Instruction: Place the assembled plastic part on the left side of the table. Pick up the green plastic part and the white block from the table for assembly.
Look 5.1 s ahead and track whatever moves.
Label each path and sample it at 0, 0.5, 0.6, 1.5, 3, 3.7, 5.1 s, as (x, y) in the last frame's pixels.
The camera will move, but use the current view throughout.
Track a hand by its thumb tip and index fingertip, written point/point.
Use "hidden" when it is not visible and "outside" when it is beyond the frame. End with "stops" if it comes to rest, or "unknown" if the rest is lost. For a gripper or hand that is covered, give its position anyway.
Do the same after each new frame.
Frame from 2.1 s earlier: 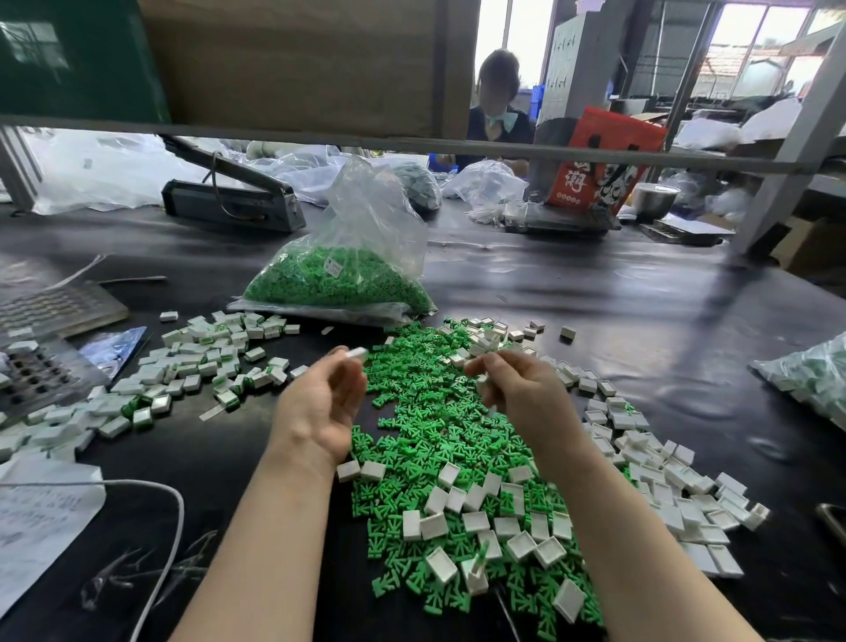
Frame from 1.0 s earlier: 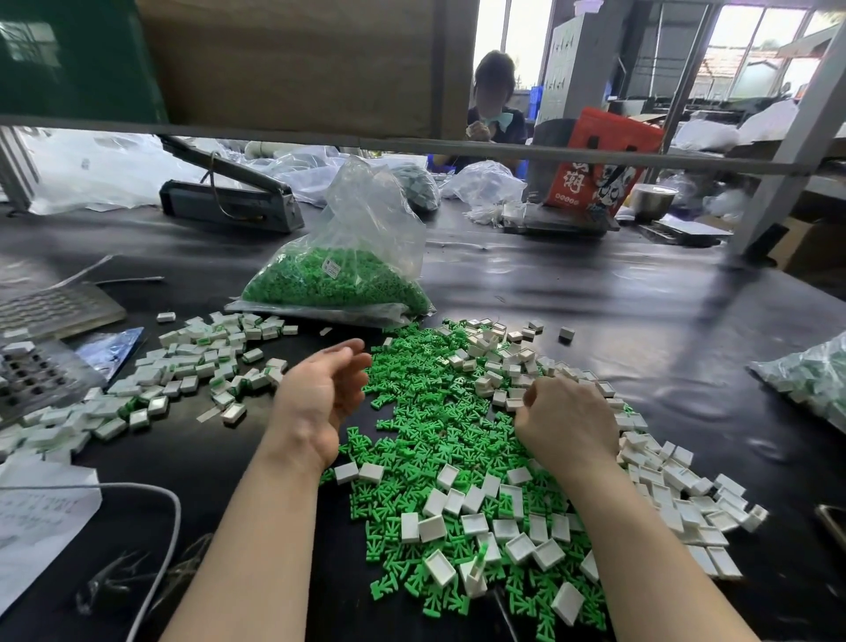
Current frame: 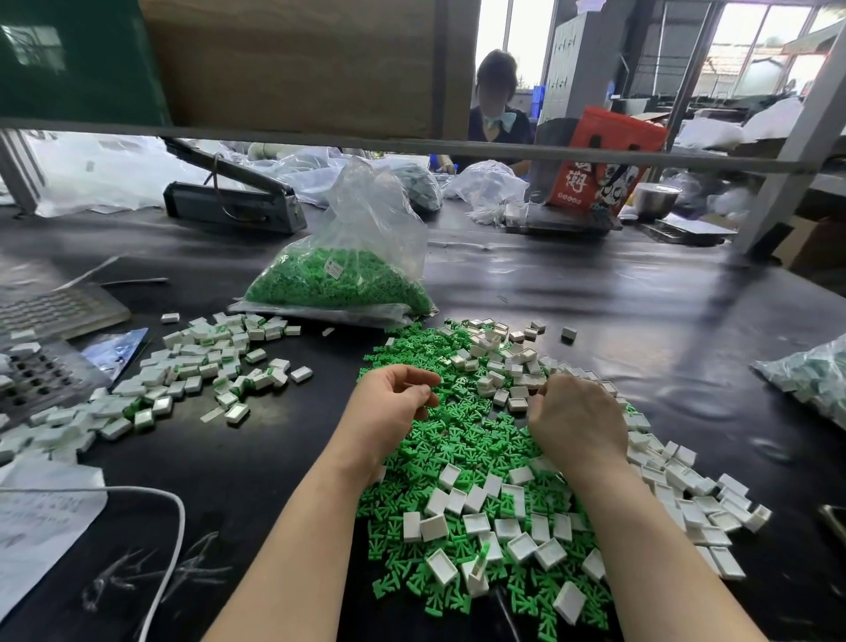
white plastic block: hidden (455, 371) (446, 368) (429, 364) (449, 364) (451, 372) (452, 386)
green plastic clip: hidden hidden hidden hidden (461, 362) (458, 372) (456, 384)
left hand: (423, 388)/(441, 382) (458, 380)/(455, 373) (452, 375)/(445, 368) (434, 364)/(434, 357) (457, 364)/(451, 363) (452, 374)/(452, 368) (445, 390)/(450, 382)
right hand: (549, 393)/(550, 413) (474, 366)/(472, 366) (474, 375)/(470, 376) (450, 418)/(452, 411) (469, 357)/(471, 355) (460, 372)/(460, 376) (454, 395)/(462, 415)

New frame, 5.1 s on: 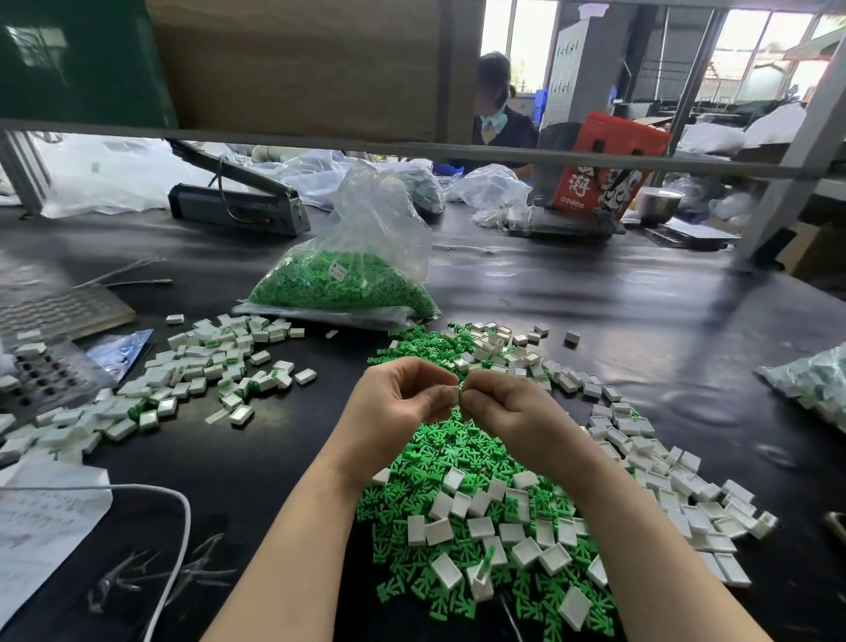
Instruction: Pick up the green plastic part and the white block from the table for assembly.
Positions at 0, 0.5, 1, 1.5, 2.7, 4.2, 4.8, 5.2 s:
green plastic clip: (461, 388) (462, 392) (461, 391) (460, 405) (472, 379) (470, 382) (464, 388) hidden
left hand: (451, 394)/(455, 386) (451, 403)/(456, 399) (450, 398)/(457, 389) (452, 409)/(463, 399) (461, 381)/(469, 372) (459, 383)/(468, 373) (461, 388)/(467, 383) (458, 398)/(466, 392)
right hand: (460, 399)/(468, 419) (459, 406)/(473, 428) (458, 398)/(470, 423) (457, 412)/(471, 438) (475, 364)/(439, 387) (474, 360)/(440, 392) (459, 370)/(421, 378) (455, 378)/(418, 376)

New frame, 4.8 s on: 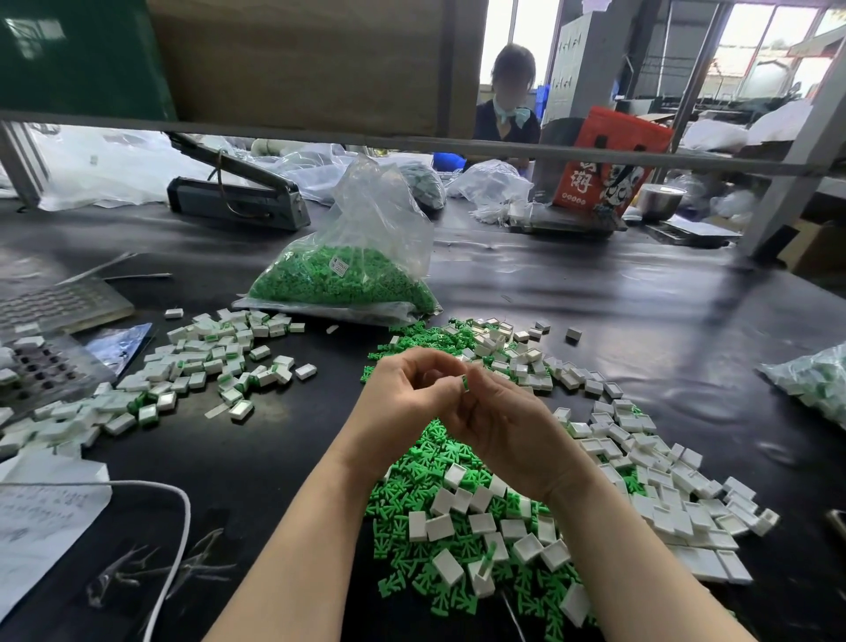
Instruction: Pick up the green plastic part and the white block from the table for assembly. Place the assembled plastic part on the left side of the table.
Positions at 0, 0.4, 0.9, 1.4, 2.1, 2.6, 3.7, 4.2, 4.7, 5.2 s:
white plastic block: (464, 383) hidden hidden hidden (470, 375) (454, 366) hidden (258, 391) stops
green plastic clip: (465, 384) hidden hidden hidden (473, 364) (457, 370) hidden hidden hidden hidden
left hand: (462, 384)/(468, 379) (459, 394)/(468, 388) (458, 396)/(460, 393) (464, 388)/(467, 390) (466, 371)/(471, 372) (448, 369)/(452, 363) (298, 377)/(319, 367) (332, 347)/(347, 344) (432, 382)/(442, 382) (448, 390)/(458, 396)
right hand: (461, 366)/(422, 373) (456, 374)/(419, 372) (456, 370)/(417, 377) (456, 369)/(417, 362) (479, 344)/(440, 381) (462, 369)/(458, 367) (543, 389)/(545, 385) (533, 403)/(522, 387) (528, 399)/(525, 391) (510, 397)/(519, 389)

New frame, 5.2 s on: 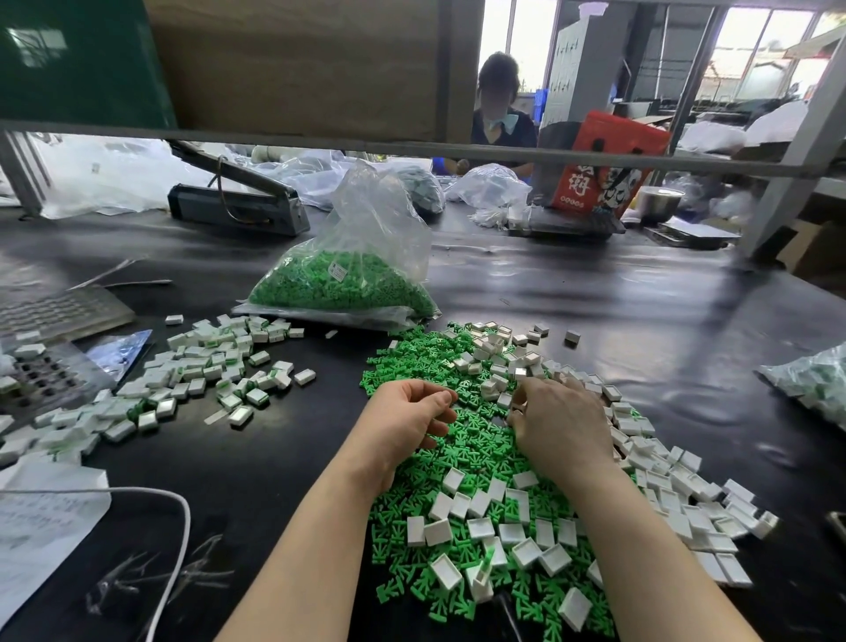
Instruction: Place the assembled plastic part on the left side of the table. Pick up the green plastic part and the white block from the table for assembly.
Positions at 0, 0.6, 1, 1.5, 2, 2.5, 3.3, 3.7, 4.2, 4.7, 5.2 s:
white plastic block: (516, 409) (477, 386) (444, 366) (435, 359) (433, 361) (449, 365) (457, 383) (456, 389) (453, 410) (459, 393) (464, 411)
green plastic clip: hidden hidden hidden (471, 382) (464, 364) (462, 362) (464, 379) (462, 386) (460, 404) (464, 388) (468, 406)
left hand: (446, 394)/(457, 400) (459, 389)/(457, 396) (447, 368)/(444, 366) (437, 360)/(436, 348) (443, 362)/(438, 353) (450, 365)/(448, 358) (454, 383)/(453, 377) (453, 387)/(453, 382) (455, 407)/(458, 402) (457, 398)/(464, 391) (456, 409)/(471, 403)
right hand: (508, 401)/(518, 392) (447, 397)/(453, 367) (455, 430)/(449, 416) (468, 386)/(474, 375) (468, 372)/(471, 364) (465, 364)/(468, 355) (463, 383)/(461, 402) (458, 390)/(466, 420) (454, 415)/(473, 442) (459, 397)/(463, 424) (461, 418)/(480, 450)

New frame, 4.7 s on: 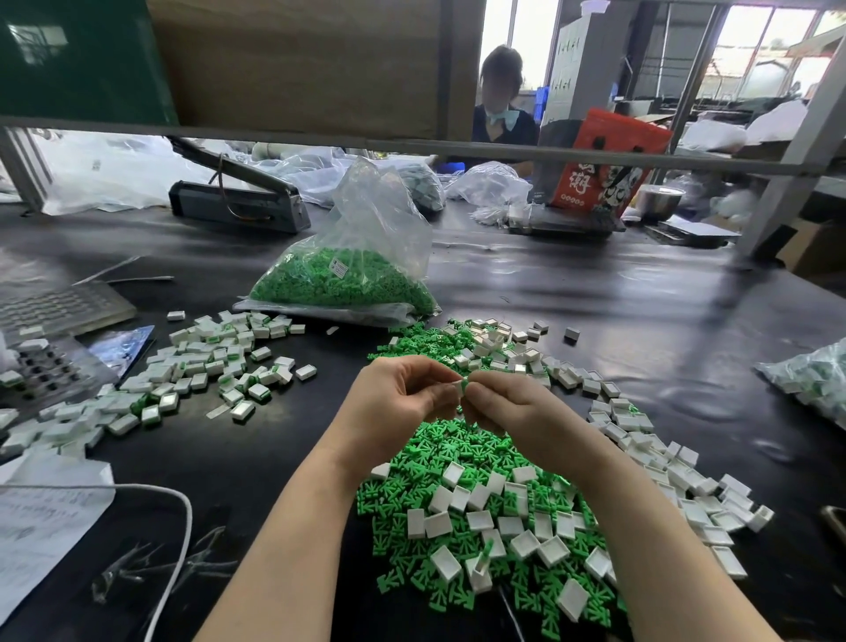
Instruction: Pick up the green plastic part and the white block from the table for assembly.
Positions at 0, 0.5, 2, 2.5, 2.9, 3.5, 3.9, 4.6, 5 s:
white plastic block: (459, 388) (464, 406) (460, 382) (459, 383) hidden hidden hidden hidden (465, 357)
green plastic clip: (464, 383) (468, 401) (466, 385) (464, 383) (458, 382) (460, 381) (462, 381) (460, 379) hidden
left hand: (457, 393)/(464, 386) (456, 404)/(471, 398) (458, 384)/(466, 373) (458, 381)/(467, 379) (447, 391)/(457, 390) (458, 394)/(466, 391) (452, 386)/(462, 387) (455, 384)/(464, 386) (449, 370)/(463, 371)
right hand: (458, 391)/(462, 418) (460, 413)/(479, 444) (472, 372)/(443, 392) (465, 369)/(432, 397) (458, 379)/(419, 378) (459, 376)/(422, 383) (463, 372)/(421, 384) (460, 368)/(430, 391) (463, 369)/(466, 397)

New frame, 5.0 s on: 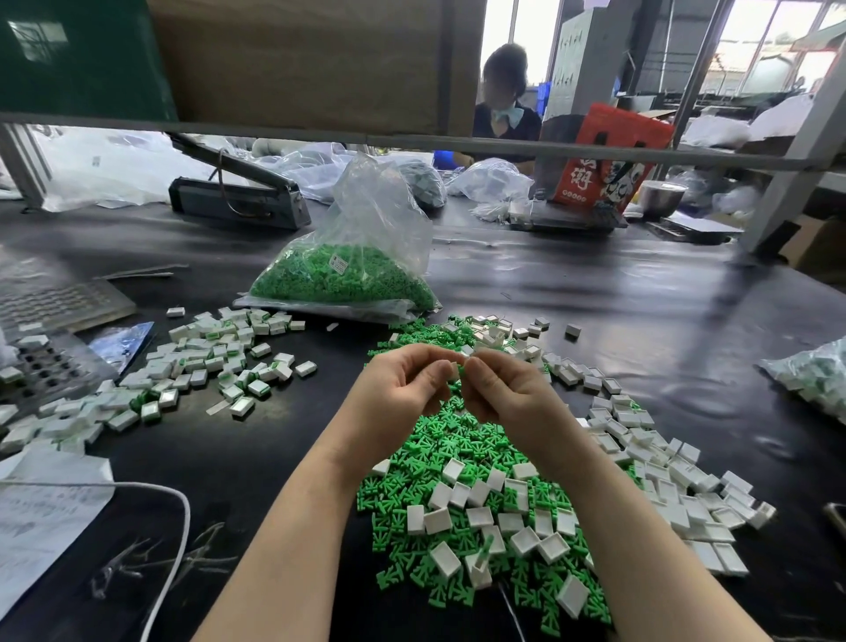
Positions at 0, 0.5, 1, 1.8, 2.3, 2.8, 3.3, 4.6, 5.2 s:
white plastic block: (465, 353) hidden hidden hidden (457, 385) (441, 375) hidden (453, 384) (464, 367)
green plastic clip: hidden hidden hidden hidden (461, 388) hidden hidden hidden (465, 361)
left hand: (449, 366)/(463, 367) (448, 372)/(439, 399) (450, 380)/(442, 405) (452, 391)/(435, 409) (451, 382)/(440, 399) (441, 366)/(435, 394) (448, 377)/(440, 401) (450, 386)/(458, 387) (456, 367)/(467, 362)
right hand: (463, 365)/(466, 393) (457, 374)/(463, 409) (458, 383)/(462, 413) (453, 399)/(465, 425) (461, 372)/(459, 414) (461, 375)/(456, 393) (455, 387)/(457, 409) (457, 379)/(463, 415) (469, 341)/(439, 378)

